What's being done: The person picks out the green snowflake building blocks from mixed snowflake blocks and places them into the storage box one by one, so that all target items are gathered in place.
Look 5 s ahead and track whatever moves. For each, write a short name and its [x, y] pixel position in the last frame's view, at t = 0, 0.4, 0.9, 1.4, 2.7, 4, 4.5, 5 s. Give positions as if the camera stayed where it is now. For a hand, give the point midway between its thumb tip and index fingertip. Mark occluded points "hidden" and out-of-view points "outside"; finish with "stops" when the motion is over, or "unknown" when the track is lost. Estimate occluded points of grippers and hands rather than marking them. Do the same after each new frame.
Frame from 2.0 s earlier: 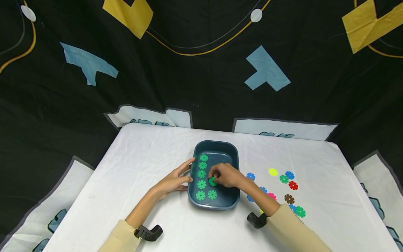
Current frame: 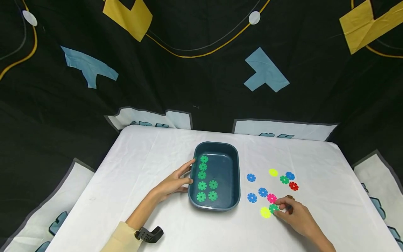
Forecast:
green snowflake block: [274, 209] [274, 209] [274, 209] [263, 195] [215, 175] stops
right hand: [269, 207] [268, 208] [268, 207] [257, 192] [210, 171] [211, 165] [247, 169] [279, 175]

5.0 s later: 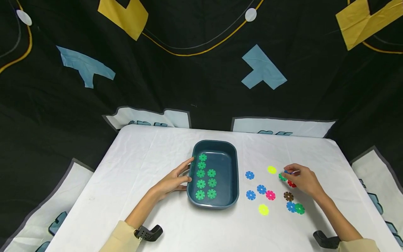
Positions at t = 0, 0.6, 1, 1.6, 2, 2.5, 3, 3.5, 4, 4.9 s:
green snowflake block: [283, 177] [283, 177] [283, 176] [280, 176] [263, 167] [233, 159] [218, 160] [213, 165] stops
right hand: [277, 173] [278, 176] [277, 176] [273, 175] [257, 166] [227, 156] [213, 157] [207, 162] [206, 163] [217, 160]

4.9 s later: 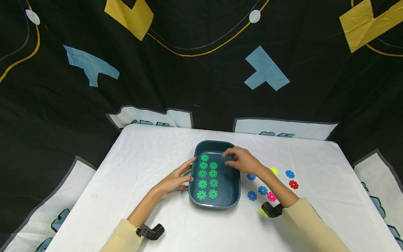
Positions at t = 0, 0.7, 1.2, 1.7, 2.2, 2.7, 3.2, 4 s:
green snowflake block: [301, 210] [301, 210] [301, 210] [304, 209] [292, 194] [259, 172] [226, 158] [215, 157]
right hand: [219, 160] [277, 182] [290, 206] [292, 207] [282, 192] [252, 170] [221, 155] [209, 154]

